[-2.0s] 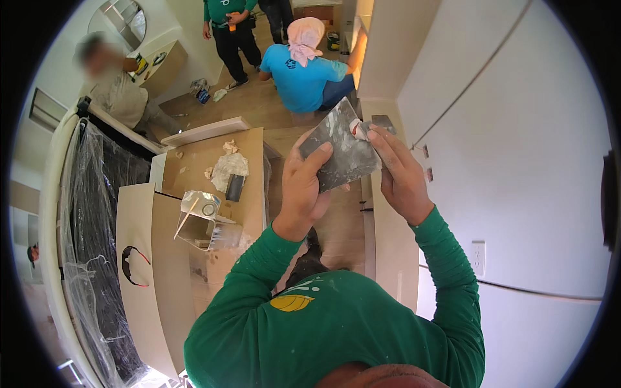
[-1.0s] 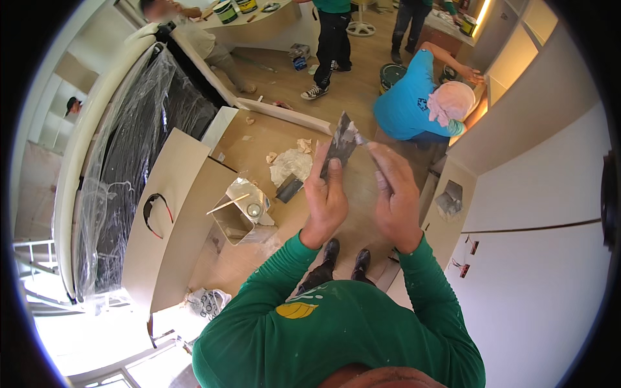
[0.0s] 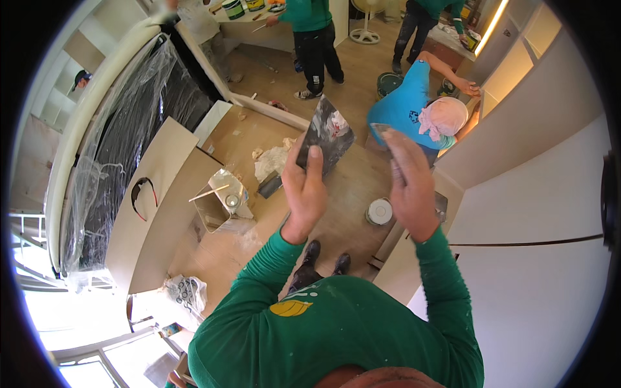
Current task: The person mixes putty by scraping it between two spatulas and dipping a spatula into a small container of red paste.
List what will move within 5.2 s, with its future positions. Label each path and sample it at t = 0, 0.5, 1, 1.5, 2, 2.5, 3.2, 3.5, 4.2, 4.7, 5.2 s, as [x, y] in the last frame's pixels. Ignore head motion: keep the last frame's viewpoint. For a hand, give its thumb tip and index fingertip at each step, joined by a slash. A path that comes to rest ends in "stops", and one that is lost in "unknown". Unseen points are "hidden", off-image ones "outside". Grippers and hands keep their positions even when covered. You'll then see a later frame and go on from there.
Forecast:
flat metal putty spatula: [326, 136] [342, 140] [347, 142] [354, 118] [314, 56] [333, 55] [340, 44] [370, 69] [417, 115] [425, 82] [362, 46]
flat metal putty spatula: [388, 147] [374, 151] [383, 137] [381, 140] [392, 78] [366, 53] [381, 68] [407, 80] [453, 125] [454, 109] [392, 56]
left hand: [316, 148]/[319, 130] [334, 151]/[332, 134] [326, 134]/[336, 125] [349, 130]/[345, 112] [297, 55]/[304, 45] [316, 51]/[324, 43] [332, 54]/[337, 43] [367, 71]/[372, 62] [399, 97]/[409, 93] [422, 94]/[420, 75] [361, 53]/[359, 46]
right hand: [399, 170]/[385, 135] [373, 169]/[366, 138] [396, 158]/[378, 132] [388, 154]/[382, 123] [396, 96]/[388, 68] [379, 62]/[358, 37] [393, 63]/[387, 59] [419, 77]/[413, 70] [459, 144]/[453, 113] [450, 132]/[454, 94] [391, 74]/[382, 47]

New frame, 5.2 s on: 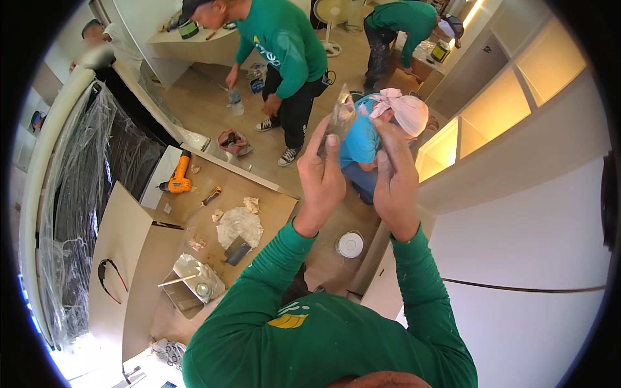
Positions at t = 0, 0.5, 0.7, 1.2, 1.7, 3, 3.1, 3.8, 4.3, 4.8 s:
flat metal putty spatula: [339, 120] [280, 116] [251, 115] [262, 86] [286, 58] [302, 35] [292, 44] [255, 34] [241, 25] [207, 32]
flat metal putty spatula: [379, 138] [310, 111] [299, 114] [288, 86] [310, 53] [322, 40] [307, 38] [270, 29] [254, 18] [217, 17]
left hand: [337, 137]/[334, 117] [259, 110]/[268, 102] [230, 111]/[239, 103] [260, 91]/[255, 87] [289, 64]/[280, 61] [301, 40]/[298, 39] [294, 42]/[292, 43] [252, 33]/[248, 34] [244, 27]/[238, 26] [201, 33]/[202, 33]
right hand: [375, 161]/[368, 127] [318, 119]/[296, 99] [316, 117]/[293, 101] [297, 95]/[284, 74] [314, 65]/[304, 47] [328, 35]/[324, 37] [312, 33]/[308, 35] [286, 32]/[271, 24] [264, 20]/[252, 12] [225, 19]/[214, 15]

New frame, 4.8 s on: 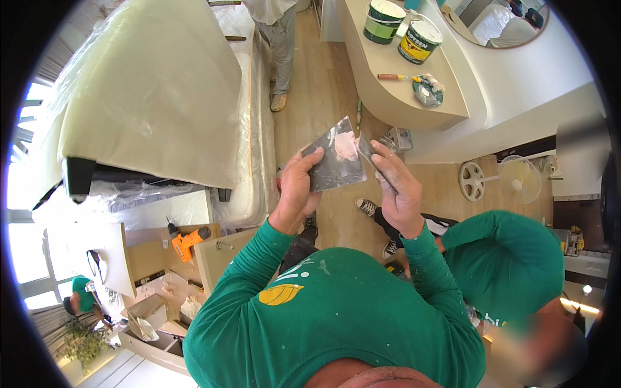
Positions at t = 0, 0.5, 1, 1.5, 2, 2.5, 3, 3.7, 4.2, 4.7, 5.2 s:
flat metal putty spatula: [335, 155] [304, 76] [316, 19] [361, 15] [406, 34] [459, 77] [494, 83] outside outside outside outside
flat metal putty spatula: [375, 160] [359, 83] [348, 23] [392, 5] [429, 52] [329, 363] [489, 132] outside outside outside outside
left hand: [320, 151]/[329, 142] [300, 83]/[298, 75] [318, 26]/[313, 20] [356, 7]/[367, 10] [405, 25]/[416, 35] [462, 65]/[466, 76] [487, 68]/[499, 78] outside outside outside outside
right hand: [381, 177]/[369, 157] [361, 95]/[358, 73] [350, 35]/[341, 14] [397, 25]/[393, 1] [411, 68]/[422, 48] [328, 357]/[338, 367] [495, 140]/[499, 144] outside outside outside outside

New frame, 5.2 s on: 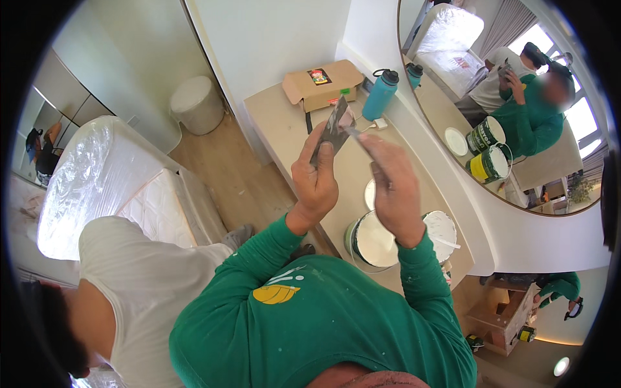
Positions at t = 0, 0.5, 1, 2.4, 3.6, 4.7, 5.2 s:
flat metal putty spatula: [335, 131] [318, 114] [226, 70] [99, 124] [56, 147] [42, 160] [42, 171]
flat metal putty spatula: [369, 153] [397, 129] [253, 63] [178, 85] [141, 71] [49, 137] [44, 160]
left hand: [325, 144]/[324, 124] [296, 102]/[309, 93] [220, 74]/[229, 65] [95, 128]/[96, 125] [55, 147]/[54, 148] [43, 160]/[41, 162] [44, 167]/[41, 174]
right hand: [378, 165]/[367, 137] [398, 129]/[392, 111] [257, 54]/[257, 56] [182, 85]/[179, 84] [138, 67]/[137, 73] [51, 137]/[45, 139] [47, 157]/[41, 160]

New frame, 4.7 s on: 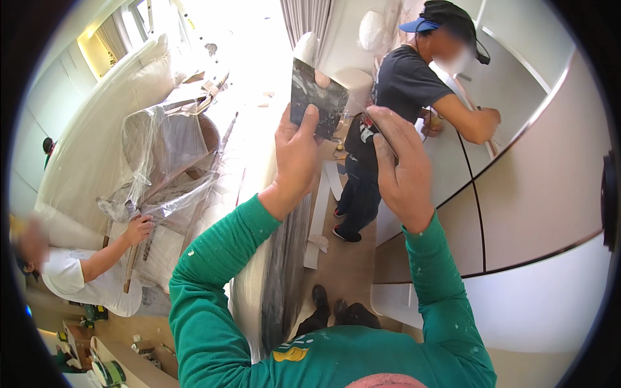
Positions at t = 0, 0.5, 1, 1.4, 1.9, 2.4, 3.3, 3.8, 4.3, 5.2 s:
flat metal putty spatula: [316, 99] [293, 100] [284, 99] [305, 107] [293, 98] [313, 119] [271, 112] [263, 110] [258, 132] [269, 148]
flat metal putty spatula: [383, 138] [314, 111] [318, 106] [345, 101] [350, 123] [353, 124] [323, 121] [286, 131] [323, 113] [310, 112]
left hand: [311, 104]/[315, 94] [295, 109]/[291, 93] [286, 107]/[283, 94] [284, 108]/[293, 95] [283, 115]/[285, 97] [309, 140]/[304, 118] [266, 127]/[261, 108] [259, 131]/[251, 110] [238, 132]/[248, 116] [265, 150]/[266, 129]
right hand: [385, 145]/[377, 113] [334, 120]/[314, 92] [332, 108]/[312, 88] [347, 107]/[331, 86] [365, 119]/[356, 109] [364, 113]/[356, 103] [326, 138]/[309, 100] [309, 141]/[283, 108] [323, 123]/[307, 98] [326, 107]/[315, 96]

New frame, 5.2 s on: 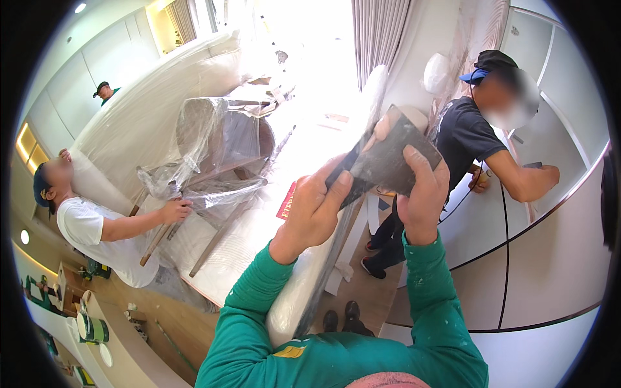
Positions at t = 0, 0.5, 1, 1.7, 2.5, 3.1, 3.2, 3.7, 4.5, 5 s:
flat metal putty spatula: [351, 175] [339, 162] [320, 138] [313, 146] [312, 134] [316, 154] [312, 154] [296, 132] [311, 155] [300, 130]
flat metal putty spatula: [396, 151] [376, 144] [363, 157] [383, 153] [341, 158] [356, 151] [353, 142] [354, 156] [349, 149] [325, 157]
left hand: [349, 176]/[349, 155] [314, 154]/[327, 138] [314, 158]/[306, 137] [293, 148]/[298, 133] [299, 150]/[292, 129] [286, 147]/[299, 132] [287, 147]/[298, 132] [282, 150]/[282, 128] [288, 149]/[303, 135] [297, 156]/[289, 134]
right hand: [412, 150]/[403, 138] [396, 168]/[377, 142] [369, 180]/[355, 139] [379, 163]/[362, 133] [346, 170]/[331, 140] [367, 158]/[351, 136] [373, 153]/[353, 132] [367, 155]/[356, 148] [367, 163]/[347, 142] [348, 175]/[335, 142]

